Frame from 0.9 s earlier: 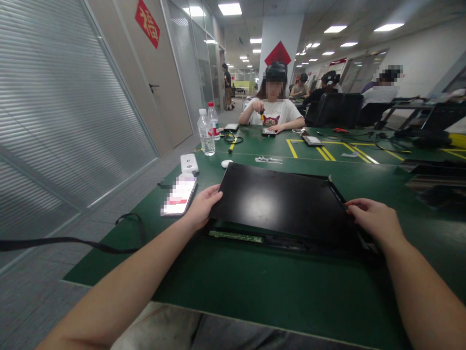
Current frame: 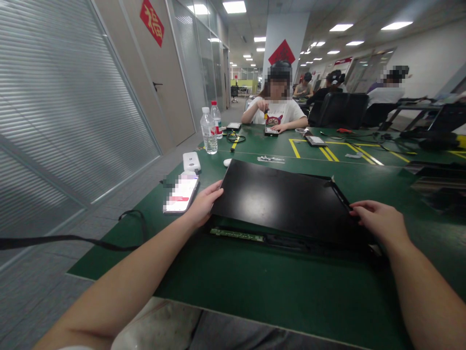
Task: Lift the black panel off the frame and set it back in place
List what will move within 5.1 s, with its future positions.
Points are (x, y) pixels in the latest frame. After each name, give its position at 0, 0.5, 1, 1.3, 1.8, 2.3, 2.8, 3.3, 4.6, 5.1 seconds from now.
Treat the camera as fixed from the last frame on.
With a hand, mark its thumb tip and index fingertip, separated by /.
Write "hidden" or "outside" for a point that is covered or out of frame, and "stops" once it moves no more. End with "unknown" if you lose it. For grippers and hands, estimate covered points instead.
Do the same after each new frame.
left hand: (226, 191)/(229, 180) (226, 192)/(231, 181) (226, 192)/(228, 183) (225, 196)/(227, 189) (228, 202)/(226, 195) stops

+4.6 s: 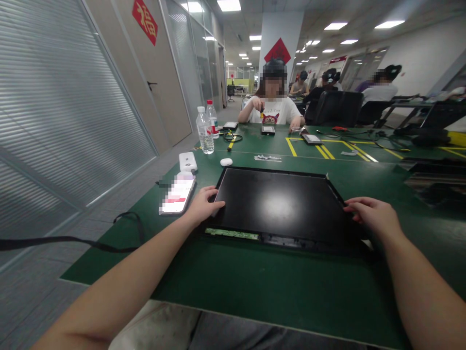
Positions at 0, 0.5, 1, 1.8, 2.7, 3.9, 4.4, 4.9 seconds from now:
left hand: (224, 203)/(222, 194) (225, 204)/(222, 195) (224, 205)/(223, 193) (213, 198)/(216, 194) (218, 190)/(217, 183) (215, 198)/(224, 186) (227, 199)/(225, 197) (225, 198)/(225, 196)

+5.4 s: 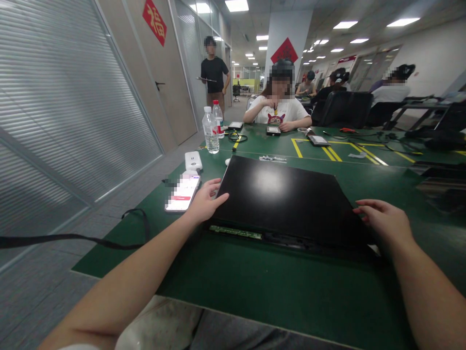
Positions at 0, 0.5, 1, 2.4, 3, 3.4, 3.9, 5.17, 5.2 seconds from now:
black flat display panel: (288, 198) (292, 190) (292, 190) (295, 187) (295, 187) (296, 187) (296, 187) (295, 191) (295, 191)
left hand: (229, 195)/(229, 189) (230, 195)/(227, 182) (233, 197)/(226, 182) (233, 199)/(225, 179) stops
right hand: (358, 208)/(355, 205) (357, 201)/(361, 200) (356, 200)/(362, 199) (352, 199)/(365, 202) stops

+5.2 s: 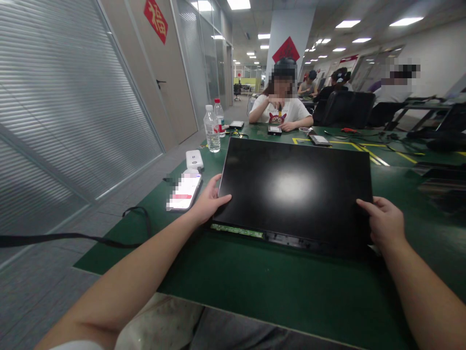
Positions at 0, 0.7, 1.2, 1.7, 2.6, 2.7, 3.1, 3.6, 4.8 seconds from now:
black flat display panel: (296, 191) (296, 191) (296, 191) (294, 190) (277, 194) (276, 195) (274, 196) (282, 199) (282, 199)
left hand: (235, 196)/(224, 176) (235, 199)/(227, 175) (235, 199)/(229, 173) (232, 194)/(225, 171) (224, 190)/(220, 174) (222, 190)/(219, 176) (222, 191)/(219, 177) (231, 196)/(224, 181) (229, 197)/(228, 182)
right hand: (352, 200)/(363, 201) (353, 200)/(362, 200) (353, 202)/(362, 200) (351, 201)/(360, 200) (347, 204)/(353, 195) (344, 205)/(351, 195) (346, 200)/(348, 195) (361, 194)/(355, 196) (353, 199)/(351, 203)

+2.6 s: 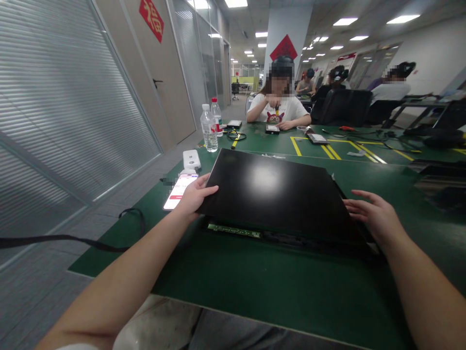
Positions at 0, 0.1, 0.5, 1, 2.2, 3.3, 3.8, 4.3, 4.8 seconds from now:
black flat display panel: (275, 193) (273, 194) (271, 195) (280, 198) stops
left hand: (221, 189)/(218, 174) (220, 190)/(217, 176) (219, 191)/(217, 177) (228, 196)/(222, 181) (227, 197)/(226, 182) (227, 196)/(227, 184) (226, 196)/(229, 182) stops
right hand: (345, 202)/(351, 193) (342, 203)/(349, 193) (343, 198)/(346, 193) (359, 192)/(353, 194) (350, 197)/(349, 201) (346, 202)/(348, 204) (346, 202)/(348, 203) (347, 203)/(349, 206) (347, 205)/(348, 207)

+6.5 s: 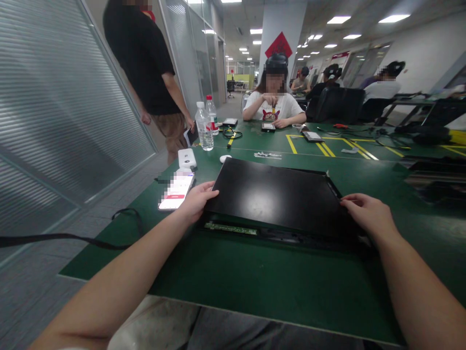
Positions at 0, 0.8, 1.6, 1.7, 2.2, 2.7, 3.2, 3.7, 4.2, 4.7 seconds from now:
left hand: (222, 194)/(223, 182) (222, 190)/(224, 180) (220, 191)/(221, 179) (220, 191)/(221, 179) (221, 189)/(223, 177) (222, 190)/(223, 178) (222, 192)/(223, 179) (223, 191)/(221, 181) (226, 194)/(222, 188) (230, 206)/(220, 192)

